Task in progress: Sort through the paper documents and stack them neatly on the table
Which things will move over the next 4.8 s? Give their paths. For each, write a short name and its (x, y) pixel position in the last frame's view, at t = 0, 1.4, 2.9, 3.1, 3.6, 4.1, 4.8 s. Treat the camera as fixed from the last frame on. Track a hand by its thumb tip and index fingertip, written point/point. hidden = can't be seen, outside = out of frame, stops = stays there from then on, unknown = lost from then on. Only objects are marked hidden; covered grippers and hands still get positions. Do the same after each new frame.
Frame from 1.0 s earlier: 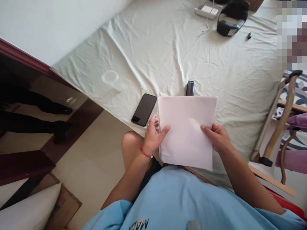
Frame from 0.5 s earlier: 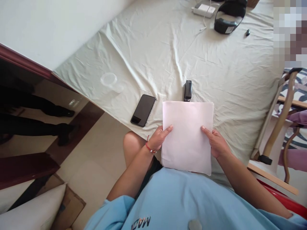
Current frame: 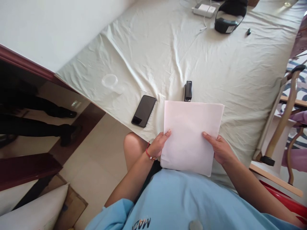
stack of white paper documents: (190, 137) (198, 134) (191, 132) (189, 121) stops
left hand: (173, 130)/(177, 133) (180, 123)/(179, 127) (169, 127)/(170, 131) (170, 128)/(170, 130) (169, 130)/(169, 130) (169, 131)/(166, 130) (168, 131)/(163, 122)
right hand: (202, 133)/(199, 136) (198, 100)/(196, 103) (205, 112)/(206, 110) (207, 107)/(209, 106) (208, 105)/(210, 107) (211, 109)/(211, 109) (221, 125)/(218, 127)

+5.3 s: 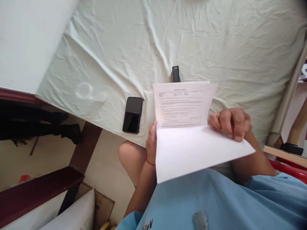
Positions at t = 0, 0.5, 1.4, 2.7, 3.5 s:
left hand: (162, 133)/(154, 122) (164, 139)/(166, 135) (163, 137)/(163, 129) (162, 135)/(157, 125) (159, 134)/(157, 123)
right hand: (239, 140)/(239, 138) (217, 91)/(216, 95) (208, 100)/(214, 100) (220, 91)/(220, 97) (221, 93)/(213, 97)

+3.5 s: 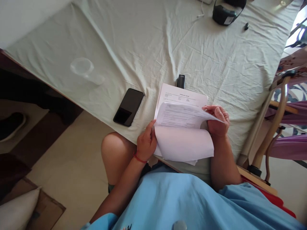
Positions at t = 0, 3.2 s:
left hand: (153, 132)/(154, 121) (144, 136)/(153, 139)
right hand: (217, 107)/(208, 109) (245, 113)/(237, 109)

